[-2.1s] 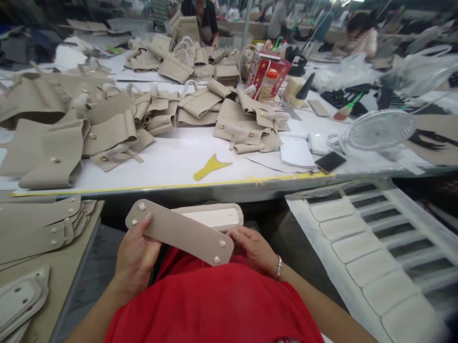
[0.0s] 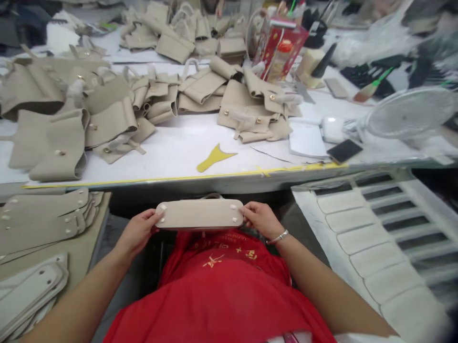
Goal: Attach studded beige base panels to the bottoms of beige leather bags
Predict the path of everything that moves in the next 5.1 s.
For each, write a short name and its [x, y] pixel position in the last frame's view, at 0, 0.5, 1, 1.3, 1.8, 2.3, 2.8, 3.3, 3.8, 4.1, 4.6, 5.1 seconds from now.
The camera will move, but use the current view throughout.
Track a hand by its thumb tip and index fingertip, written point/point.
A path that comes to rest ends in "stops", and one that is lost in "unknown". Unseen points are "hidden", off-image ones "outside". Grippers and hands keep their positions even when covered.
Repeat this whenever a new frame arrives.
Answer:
left hand: [165, 213]/[165, 216] [167, 217]/[165, 221] [172, 217]/[164, 216] [229, 230]/[230, 200] [238, 226]/[240, 204] [239, 227]/[241, 202] [225, 223]/[221, 195] [159, 210]/[158, 219] [161, 212]/[155, 219] stops
right hand: [241, 210]/[244, 217] [240, 211]/[246, 219] [241, 209]/[246, 218] [241, 209]/[246, 217] [244, 210]/[247, 217] [244, 210]/[247, 217] [240, 210]/[248, 217] [235, 209]/[245, 218] [233, 209]/[243, 217] [232, 209]/[242, 217] [217, 201]/[226, 199] [162, 227]/[165, 204]

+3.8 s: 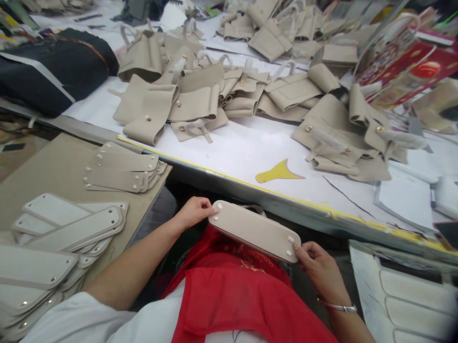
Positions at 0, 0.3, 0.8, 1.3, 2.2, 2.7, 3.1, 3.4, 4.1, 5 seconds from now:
studded beige base panel: [254, 231] [253, 230] [252, 228] [257, 227] [256, 228] [259, 229] [243, 223] [246, 226] stops
left hand: [219, 210]/[209, 214] [219, 212]/[209, 214] [219, 213]/[208, 214] [217, 211]/[208, 213] [213, 212]/[208, 215] [213, 212]/[209, 208] [215, 212]/[214, 203] [215, 212]/[222, 196] [239, 215]/[236, 208] [239, 215]/[238, 210]
right hand: [294, 244]/[301, 257] [293, 243]/[300, 257] [286, 230]/[292, 231] [213, 225]/[221, 203] [212, 225]/[221, 203] [216, 231]/[224, 199] [232, 235]/[237, 208] [232, 236]/[239, 209] [238, 240]/[248, 213] [260, 227]/[264, 222]

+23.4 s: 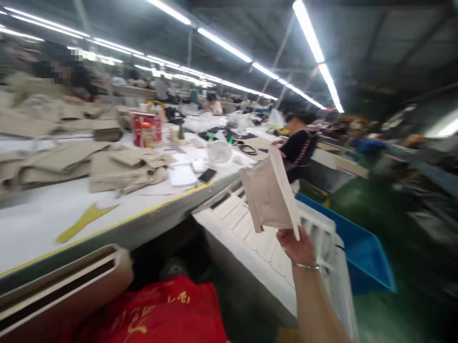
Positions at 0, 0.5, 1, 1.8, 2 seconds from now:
beige bag lining insert: [270, 195] [47, 218] outside [13, 271] [32, 266]
right hand: [299, 223]/[293, 220] [117, 201]/[108, 195] [28, 259]/[38, 200] [94, 243]/[65, 222] [101, 243]/[75, 221]

